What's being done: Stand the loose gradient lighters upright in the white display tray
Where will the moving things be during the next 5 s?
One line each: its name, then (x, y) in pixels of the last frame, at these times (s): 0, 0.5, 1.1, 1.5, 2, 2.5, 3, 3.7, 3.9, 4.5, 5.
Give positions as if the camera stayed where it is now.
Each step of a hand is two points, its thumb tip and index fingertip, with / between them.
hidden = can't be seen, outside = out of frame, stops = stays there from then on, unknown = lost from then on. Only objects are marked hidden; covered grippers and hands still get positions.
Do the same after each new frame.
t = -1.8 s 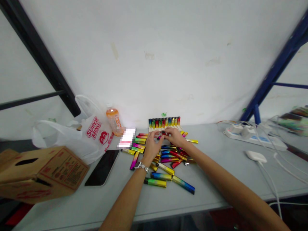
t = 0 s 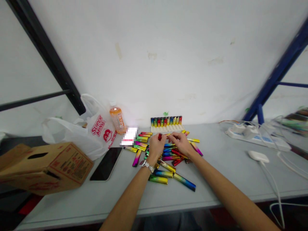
red-gold gradient lighter: (160, 137) (169, 136) (173, 120) stops
pink-gold gradient lighter: hidden hidden (166, 135) (166, 135) (167, 137) (164, 138) (164, 138) (163, 139) (168, 138) (176, 128) (174, 121)
left hand: (164, 134)/(164, 142) (166, 134)/(171, 135) (163, 139)/(164, 136) (161, 140)/(164, 135) (163, 140)/(164, 138) (164, 131)/(164, 132) (168, 136)/(166, 129) (167, 136)/(164, 128) (168, 134)/(165, 128) (169, 137)/(168, 134) (170, 145)/(170, 145)
right hand: (169, 136)/(170, 143) (168, 133)/(169, 135) (172, 121)/(171, 120) (169, 120)/(167, 120) (171, 126)/(169, 117) (177, 129)/(174, 127) (173, 134)/(171, 134) (172, 134)/(170, 135) (169, 135)/(170, 138) (178, 125)/(177, 124) (174, 120)/(172, 119)

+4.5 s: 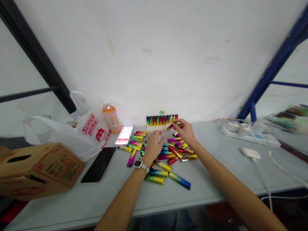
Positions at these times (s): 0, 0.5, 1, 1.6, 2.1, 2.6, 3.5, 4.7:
pink-gold gradient lighter: (171, 126) (170, 120) stops
blue-gold gradient lighter: (168, 144) (168, 144) (165, 143) (164, 141) (161, 132) (158, 137) (161, 137) (174, 119)
left hand: (164, 136)/(163, 133) (165, 144)/(165, 144) (162, 144)/(164, 142) (162, 143)/(163, 140) (164, 133)/(162, 133) (163, 133)/(163, 140) (166, 133)/(166, 140) (167, 135)/(168, 136)
right hand: (173, 124)/(172, 122) (170, 119)/(168, 118) (170, 117)/(168, 119) (170, 123)/(166, 116) (171, 129)/(169, 127) (170, 132)/(167, 132) (166, 134)/(167, 135) (173, 119)/(171, 118)

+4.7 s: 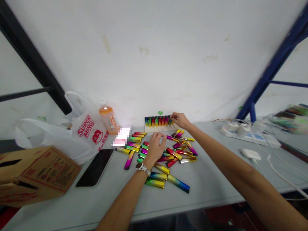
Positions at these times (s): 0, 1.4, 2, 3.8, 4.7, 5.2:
magenta-gold gradient lighter: (173, 139) (173, 139) (170, 140) (162, 139) (176, 120) (176, 119)
right hand: (172, 120)/(170, 119) (172, 119)/(169, 118) (167, 139)/(170, 137) (163, 137)/(165, 139) (175, 120)/(174, 119) (174, 119)/(172, 117)

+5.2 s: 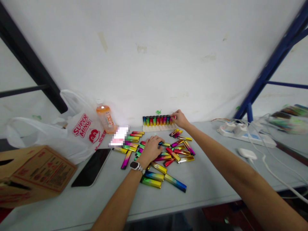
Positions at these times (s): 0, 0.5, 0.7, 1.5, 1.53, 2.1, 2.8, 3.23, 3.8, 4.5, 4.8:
blue-gold gradient lighter: (164, 144) (162, 142) (160, 139) (152, 136) (152, 136) (152, 138) (154, 139) (152, 122) stops
blue-gold gradient lighter: hidden (160, 155) (160, 155) (160, 155) (160, 155) (160, 155) (160, 155) hidden hidden (160, 149) (158, 132)
left hand: (161, 147)/(165, 143) (159, 146)/(163, 142) (162, 140)/(162, 139) (150, 129)/(158, 140) (150, 129)/(157, 141) (149, 130)/(155, 141) (145, 129)/(156, 137) (158, 147)/(157, 151) (161, 149)/(158, 151) (161, 150)/(158, 148) (159, 136)/(157, 135)
right hand: (172, 118)/(170, 117) (169, 128)/(168, 118) (164, 131)/(162, 127) (165, 133)/(163, 134) (165, 133)/(163, 134) (163, 135)/(162, 136) (155, 135)/(155, 133) (152, 122)/(151, 121) (152, 121)/(150, 121) (167, 133)/(165, 132) (168, 132)/(166, 132)

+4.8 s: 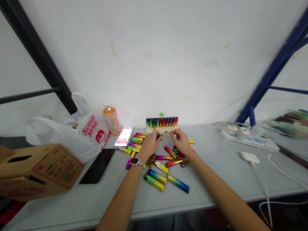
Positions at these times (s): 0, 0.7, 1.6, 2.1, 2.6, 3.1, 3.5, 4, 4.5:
blue-gold gradient lighter: (162, 134) (161, 136) (155, 139) (155, 139) (161, 140) (162, 124) (158, 123) stops
red-gold gradient lighter: (170, 152) (170, 152) (170, 152) (170, 152) (170, 152) (170, 152) (162, 152) (159, 146) (154, 141)
left hand: (163, 137)/(161, 136) (164, 135)/(162, 136) (160, 134)/(160, 144) (160, 136)/(160, 145) unknown
right hand: (172, 134)/(170, 134) (170, 138)/(169, 138) (171, 138)/(168, 138) (170, 138)/(168, 138) (163, 137)/(166, 140) (162, 125)/(162, 123) (159, 124)/(156, 123) (158, 122)/(155, 122) (162, 126)/(161, 122)

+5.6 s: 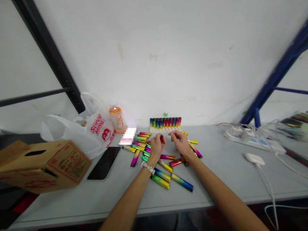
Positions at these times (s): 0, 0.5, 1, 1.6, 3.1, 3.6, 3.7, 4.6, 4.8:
red-gold gradient lighter: (162, 139) (163, 139) (166, 137) (165, 124) stops
magenta-gold gradient lighter: (167, 157) (167, 157) (167, 157) (167, 155) (161, 135) (163, 135) (163, 135) (170, 134) (170, 130)
left hand: (160, 133)/(164, 143) (160, 133)/(163, 143) (161, 133)/(167, 139) (170, 155)/(165, 155) (165, 132)/(165, 141) (167, 132)/(165, 140) (166, 133)/(165, 140) (170, 136)/(170, 130) (167, 137)/(165, 129)
right hand: (171, 133)/(169, 137) (170, 134)/(169, 138) (166, 137)/(165, 134) (166, 123)/(165, 123) (173, 132)/(171, 131) (173, 133)/(171, 133) (172, 133)/(171, 133) (170, 133)/(172, 133) (171, 129)/(172, 127)

